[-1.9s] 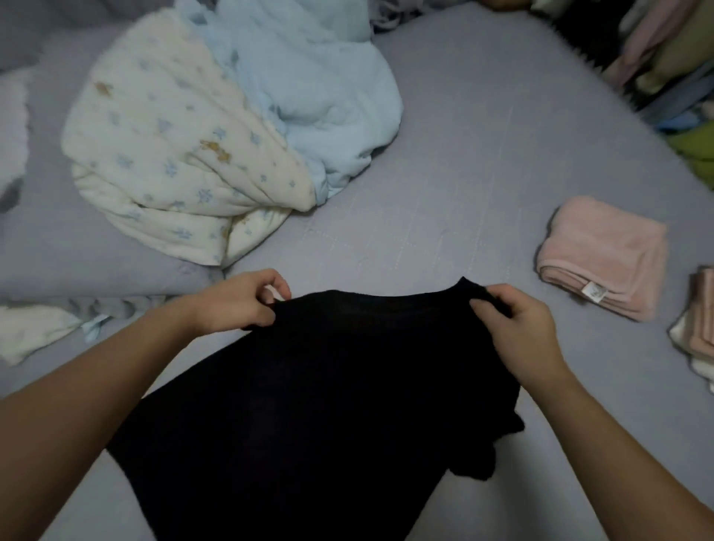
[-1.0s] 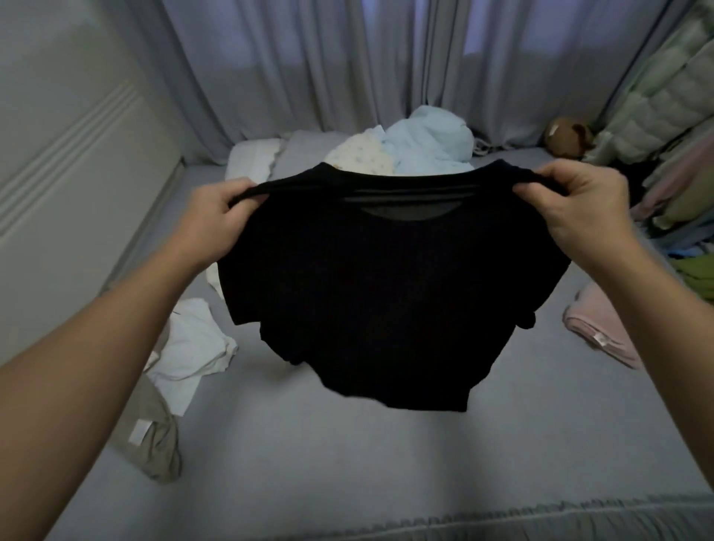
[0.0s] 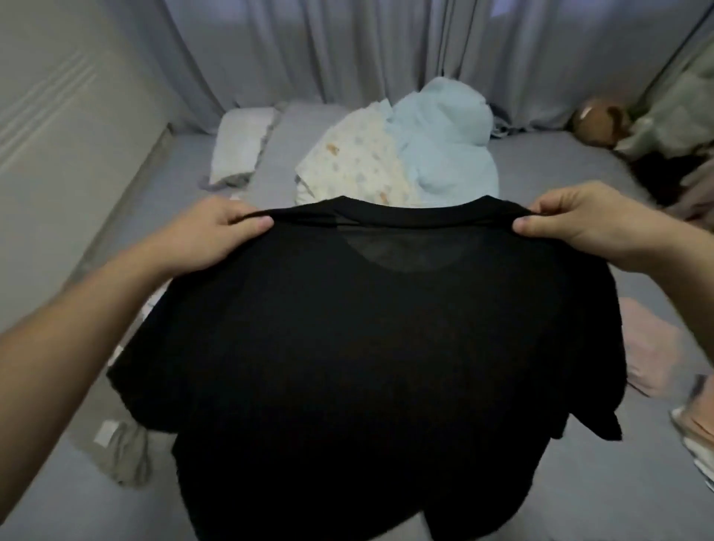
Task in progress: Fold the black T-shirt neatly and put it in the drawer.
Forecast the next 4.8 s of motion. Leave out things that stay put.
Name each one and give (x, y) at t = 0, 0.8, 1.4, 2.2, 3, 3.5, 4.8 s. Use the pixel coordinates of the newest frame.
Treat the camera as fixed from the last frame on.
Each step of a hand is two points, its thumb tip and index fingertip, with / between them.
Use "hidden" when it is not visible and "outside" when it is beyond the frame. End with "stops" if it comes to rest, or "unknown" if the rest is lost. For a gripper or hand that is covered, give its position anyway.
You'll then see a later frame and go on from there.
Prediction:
black T-shirt: (379, 374) (401, 372) (393, 400) (396, 406) (402, 417) (393, 387) (394, 390)
left hand: (276, 216)/(270, 238) (345, 319)/(338, 302) (317, 393)/(302, 372) outside (294, 443)/(289, 454) (280, 333)/(276, 333) (396, 389)/(395, 356)
right hand: (508, 227)/(512, 236) (445, 317)/(457, 300) (485, 437)/(493, 436) outside (484, 493)/(505, 475) (385, 401)/(396, 372) (503, 358)/(504, 362)

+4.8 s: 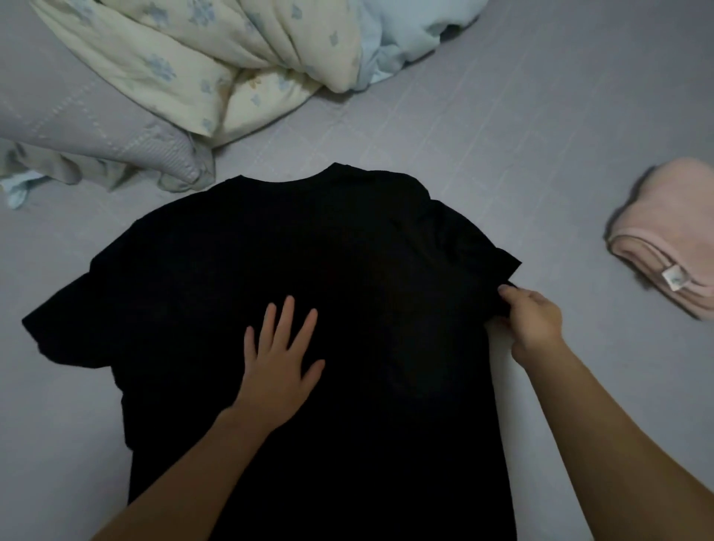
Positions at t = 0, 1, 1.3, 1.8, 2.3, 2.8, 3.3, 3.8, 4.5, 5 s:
black T-shirt: (312, 368) (315, 366) (317, 371) (326, 363) (321, 330) (318, 338) (316, 356) (309, 371) (293, 367) (288, 372)
left hand: (319, 362)/(311, 308) (323, 368)/(315, 311) (298, 353)/(273, 305) (200, 253)/(181, 223) (187, 187)/(186, 187) (240, 288)/(227, 250) (281, 368)/(266, 325) (244, 400)/(243, 358) (80, 336)/(77, 349) (178, 322)/(178, 304)
right hand: (499, 289)/(501, 297) (498, 270)/(500, 277) (515, 274)/(510, 286) (438, 224)/(452, 205) (409, 166)/(414, 165) (492, 238)/(515, 244) (497, 222)/(498, 228) (402, 299)/(405, 272) (352, 346)/(364, 318) (345, 356)/(362, 320)

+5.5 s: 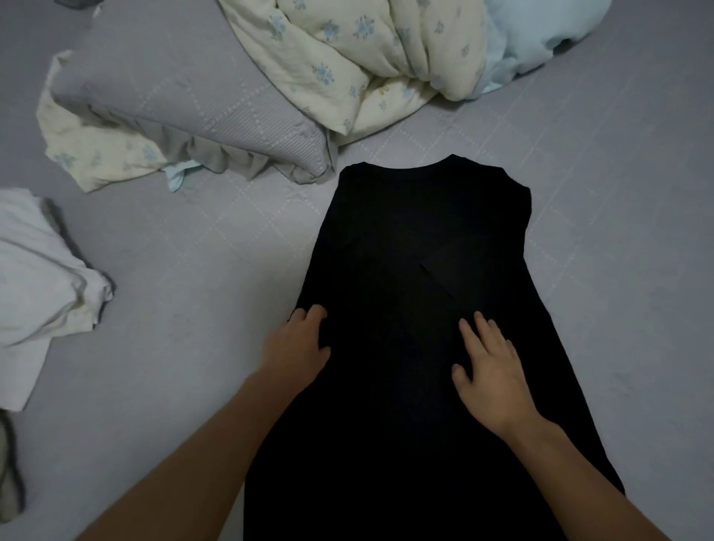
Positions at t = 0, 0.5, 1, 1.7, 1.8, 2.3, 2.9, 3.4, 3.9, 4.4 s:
black T-shirt: (415, 357) (419, 357) (421, 380) (428, 399) (428, 396) (426, 409) (431, 399) (428, 395) (433, 402) (453, 388)
left hand: (331, 342)/(325, 316) (335, 356)/(325, 322) (282, 449)/(258, 435) outside outside (359, 527)/(335, 493) (386, 505)/(380, 494) outside outside outside/(335, 479)
right hand: (454, 362)/(465, 315) (484, 384)/(499, 329) (593, 513)/(621, 502) outside outside outside outside outside outside (590, 518)/(579, 486)

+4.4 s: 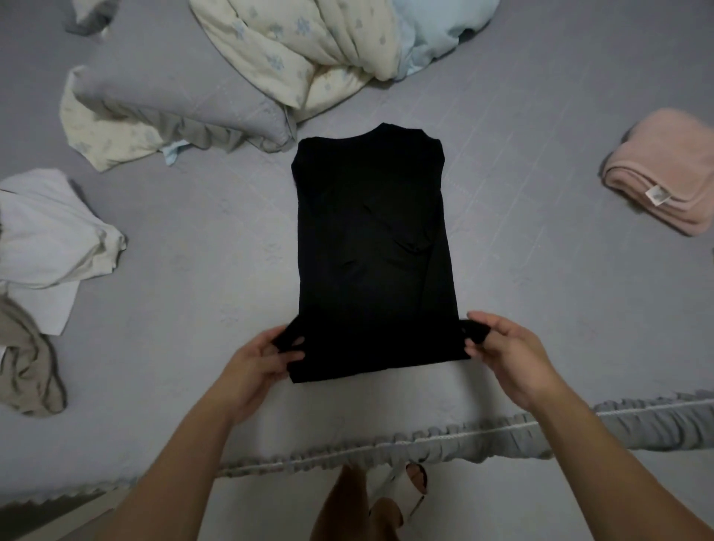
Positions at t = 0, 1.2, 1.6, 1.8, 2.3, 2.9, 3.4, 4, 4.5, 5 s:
black T-shirt: (375, 262) (374, 212) (374, 215) (372, 214) (372, 214) (374, 249) (378, 265) (381, 260) (378, 258) (380, 287)
left hand: (291, 369)/(297, 333) (293, 154)/(308, 159) (303, 151)/(303, 152) (304, 159)/(291, 163) (312, 186)/(309, 201) (316, 296)/(316, 292) (363, 243)/(355, 216) (320, 234)/(301, 211) (318, 314)/(315, 319) (305, 351)/(284, 344)
right hand: (478, 344)/(466, 321) (443, 146)/(430, 148) (435, 138)/(434, 144) (425, 149)/(434, 148) (425, 184)/(430, 192) (439, 273)/(440, 271) (372, 242)/(379, 208) (456, 224)/(482, 200) (447, 298)/(454, 295) (467, 325)/(476, 303)

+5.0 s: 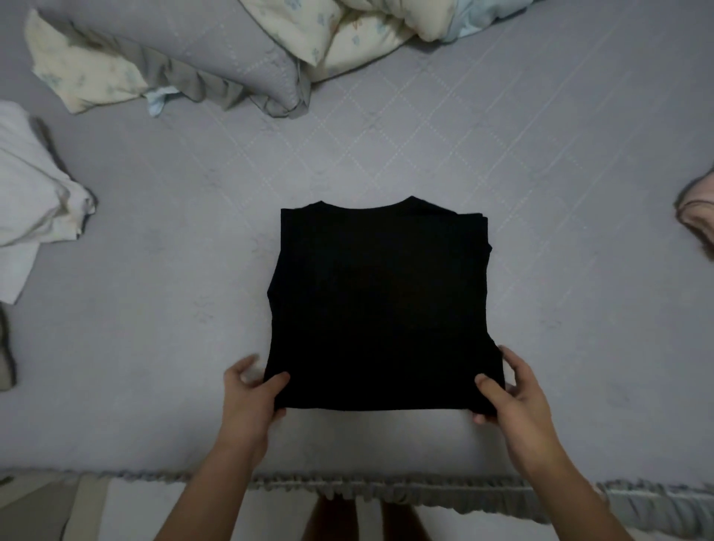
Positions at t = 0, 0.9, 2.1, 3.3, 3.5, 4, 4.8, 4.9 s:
black T-shirt: (382, 307) (385, 255) (381, 260) (377, 327) (375, 346) (386, 301) (384, 290) (383, 299)
left hand: (283, 371)/(261, 357) (298, 218)/(295, 236) (341, 256)/(334, 222) (333, 375)/(331, 372) (322, 386)/(303, 362) (356, 305)/(362, 283) (354, 279)/(348, 291) (358, 285)/(357, 295)
right hand: (477, 375)/(493, 347) (476, 234)/(479, 242) (426, 255)/(436, 220) (401, 401)/(397, 393) (415, 409)/(414, 399) (431, 309)/(431, 303) (434, 289)/(429, 299) (431, 297)/(420, 314)

